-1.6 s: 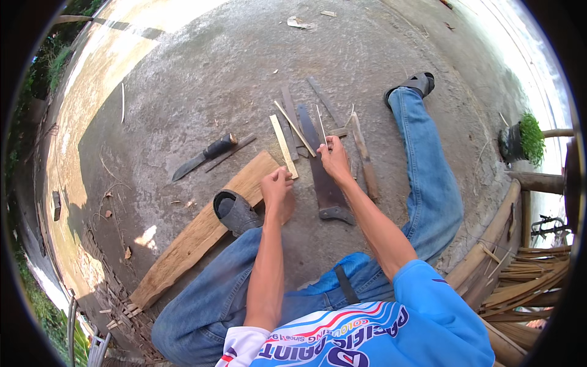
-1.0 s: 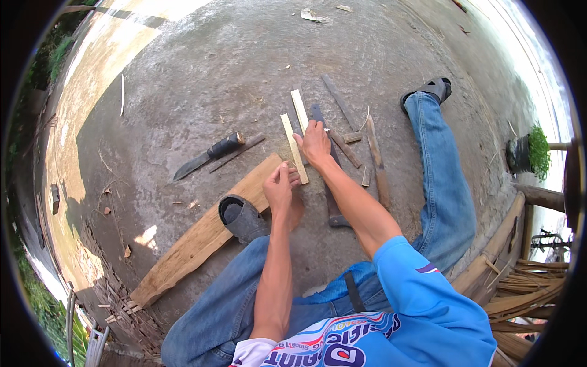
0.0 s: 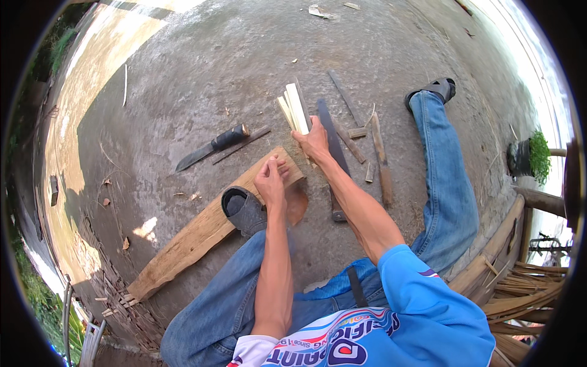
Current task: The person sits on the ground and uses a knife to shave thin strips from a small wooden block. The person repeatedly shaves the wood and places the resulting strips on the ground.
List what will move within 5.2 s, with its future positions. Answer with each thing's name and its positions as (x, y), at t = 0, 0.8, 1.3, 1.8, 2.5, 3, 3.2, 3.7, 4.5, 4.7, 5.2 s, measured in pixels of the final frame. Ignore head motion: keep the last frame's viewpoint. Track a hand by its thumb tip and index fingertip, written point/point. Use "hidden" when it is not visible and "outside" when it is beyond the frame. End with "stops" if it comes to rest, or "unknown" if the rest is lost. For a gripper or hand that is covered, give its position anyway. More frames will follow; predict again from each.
dark hand saw: (337, 154) (337, 154) (337, 154) (340, 170) (375, 189) (364, 221) stops
bunch of pale bamboo strips: (297, 117) (301, 127) (304, 147) (304, 147) (304, 147) (304, 147) (304, 147) (297, 144) (332, 134) (358, 137) (356, 139)
bamboo strip with brown back: (349, 140) (349, 140) (346, 132) (353, 151) (390, 122) (345, 90) (345, 90) (310, 126) (338, 126) (365, 130) (369, 125)
left hand: (271, 157)/(277, 155) (273, 154)/(279, 152) (283, 152)/(288, 153) (339, 200)/(325, 199) (354, 217)/(352, 220) (343, 194)/(337, 197) (320, 179)/(315, 177) (311, 180)/(307, 176) (317, 169)/(303, 167) (306, 175)/(273, 145) (291, 186)/(263, 151)
right hand: (292, 132)/(308, 121) (302, 144)/(311, 133) (354, 152)/(362, 146) (349, 176)/(352, 176) (385, 149)/(381, 150) (347, 114)/(359, 107) (348, 116)/(358, 108) (304, 158)/(322, 142) (333, 159)/(348, 149) (353, 160)/(370, 152) (357, 145)/(365, 136)

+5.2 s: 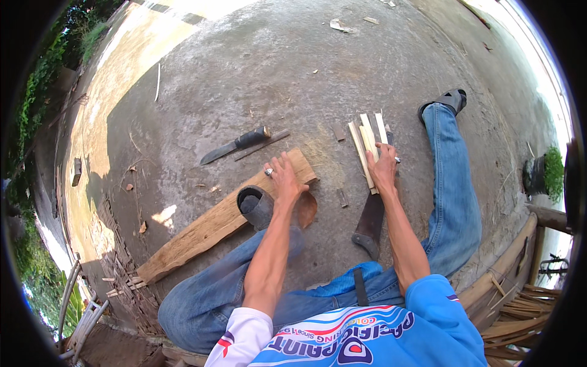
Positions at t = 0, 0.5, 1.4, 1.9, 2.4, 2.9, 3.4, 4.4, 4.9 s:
large knife with black handle: (236, 144) (236, 144) (236, 144) (247, 141) (360, 105) (381, 171) (344, 191) (320, 196) (341, 188)
long wooden plank: (225, 218) (241, 220) (232, 223) stops
bamboo strip with brown back: hidden hidden (275, 159) (291, 165) (290, 116) (278, 141) (286, 148) (287, 153) (291, 154)
left hand: (306, 189)/(282, 153) (343, 186)/(321, 147) (310, 148)/(310, 142) (329, 165)/(330, 152) (295, 125)/(290, 121) (268, 117)/(269, 108) (275, 134)/(275, 128) (273, 144)/(266, 133) (294, 142)/(292, 139)
right hand: (369, 153)/(378, 145) (381, 155)/(385, 150) (277, 119)/(280, 113) (272, 145)/(275, 130) (358, 153)/(352, 138) (383, 177)/(367, 186) (337, 209)/(346, 205) (316, 216)/(325, 215) (337, 199)/(336, 206)

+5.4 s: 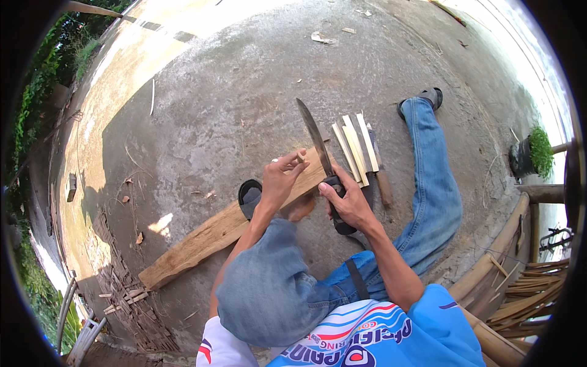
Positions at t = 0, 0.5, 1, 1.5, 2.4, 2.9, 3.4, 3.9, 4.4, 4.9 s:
large knife with black handle: (327, 171) (315, 175) (313, 175) (312, 173) (313, 182) (305, 181) (311, 194) (287, 202) (281, 206) (287, 200)
bamboo strip with brown back: (301, 160) (302, 165) (301, 165) (303, 165) (310, 174) (304, 169) (282, 180) stops
left hand: (307, 164)/(303, 153) (304, 171)/(302, 157) (304, 170)/(303, 157) (303, 170)/(304, 157) (325, 112)/(321, 89) (294, 162)/(288, 181) (258, 179)/(267, 197) (255, 179)/(268, 198) (252, 182)/(266, 201) (250, 181)/(263, 201)
right hand: (322, 186)/(325, 169) (313, 187)/(309, 172) (310, 188)/(308, 170) (312, 191)/(311, 162) (309, 201)/(314, 174) (302, 198)/(313, 195) (307, 206)/(315, 210) (292, 214)/(299, 216) (286, 218)/(295, 217) (296, 209)/(304, 212)

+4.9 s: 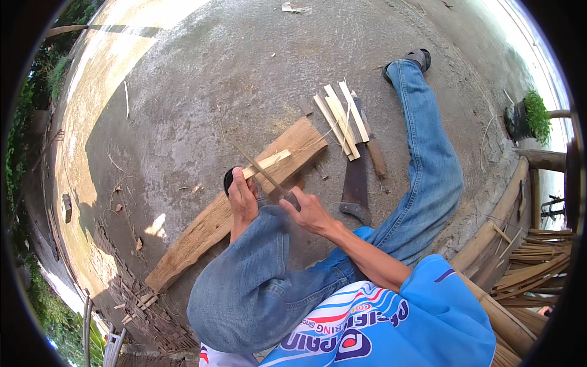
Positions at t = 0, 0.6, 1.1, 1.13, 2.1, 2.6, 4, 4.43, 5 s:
large knife with black handle: (275, 184) (304, 178) (276, 191) (276, 187) (285, 185) (295, 178) (299, 176) (300, 160) (258, 133)
left hand: (232, 172)/(250, 189) (229, 169)/(248, 185) (236, 169)/(245, 183) (236, 169)/(245, 183) (235, 173)/(247, 188) (235, 172)/(244, 186) (232, 171)/(244, 188) (230, 178)/(250, 187) (246, 129)/(239, 128)
right hand: (285, 192)/(295, 193) (304, 188)/(312, 193) (281, 206)/(292, 201) (281, 206)/(292, 201) (293, 195)/(305, 194) (294, 195)/(305, 193) (300, 192)/(312, 192) (294, 164)/(292, 176) (271, 158)/(278, 145)

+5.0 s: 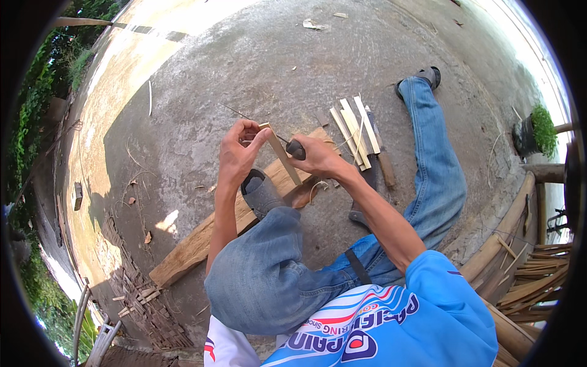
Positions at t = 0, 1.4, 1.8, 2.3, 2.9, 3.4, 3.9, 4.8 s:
large knife with black handle: (277, 137) (285, 183) (291, 190) (314, 183) (326, 178) (343, 171) (312, 157) (307, 156)
bamboo strip with brown back: (281, 153) (275, 162) (277, 163) (277, 154) (279, 142) (287, 141) (300, 147) (298, 147)
left hand: (267, 130)/(260, 130) (247, 162)/(259, 181) (248, 164)/(260, 184) (248, 146)/(266, 151) (271, 130)/(267, 127) (287, 139)/(283, 128) (302, 152)/(298, 140) (300, 151)/(298, 138)
right hand: (288, 161)/(295, 150) (286, 196)/(294, 197) (297, 199)/(305, 204) (315, 188)/(315, 202) (328, 182)/(324, 190) (339, 173)/(335, 179) (311, 167)/(306, 149) (306, 166)/(301, 148)

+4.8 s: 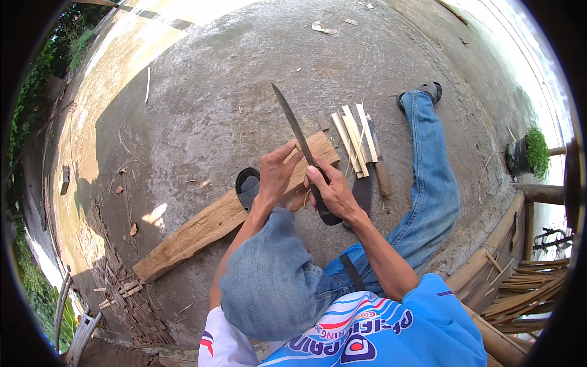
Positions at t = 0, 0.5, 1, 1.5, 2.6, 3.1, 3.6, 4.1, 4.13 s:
large knife with black handle: (310, 160) (311, 164) (317, 156) (315, 159) (318, 158) (315, 160) (309, 172) (327, 167) (333, 166)
left hand: (301, 154)/(300, 140) (301, 155)/(301, 141) (305, 157)/(301, 138) (317, 62)/(313, 33) (313, 140)/(307, 150) (310, 141)/(305, 150) (300, 148)/(298, 156) (275, 147)/(278, 148) (274, 146)/(278, 145)
right hand: (310, 169)/(304, 150) (308, 168)/(306, 145) (313, 168)/(311, 142) (314, 172)/(315, 147) (316, 171)/(316, 152) (314, 171)/(321, 171) (307, 182)/(315, 183) (324, 177)/(333, 180) (329, 177)/(338, 179)

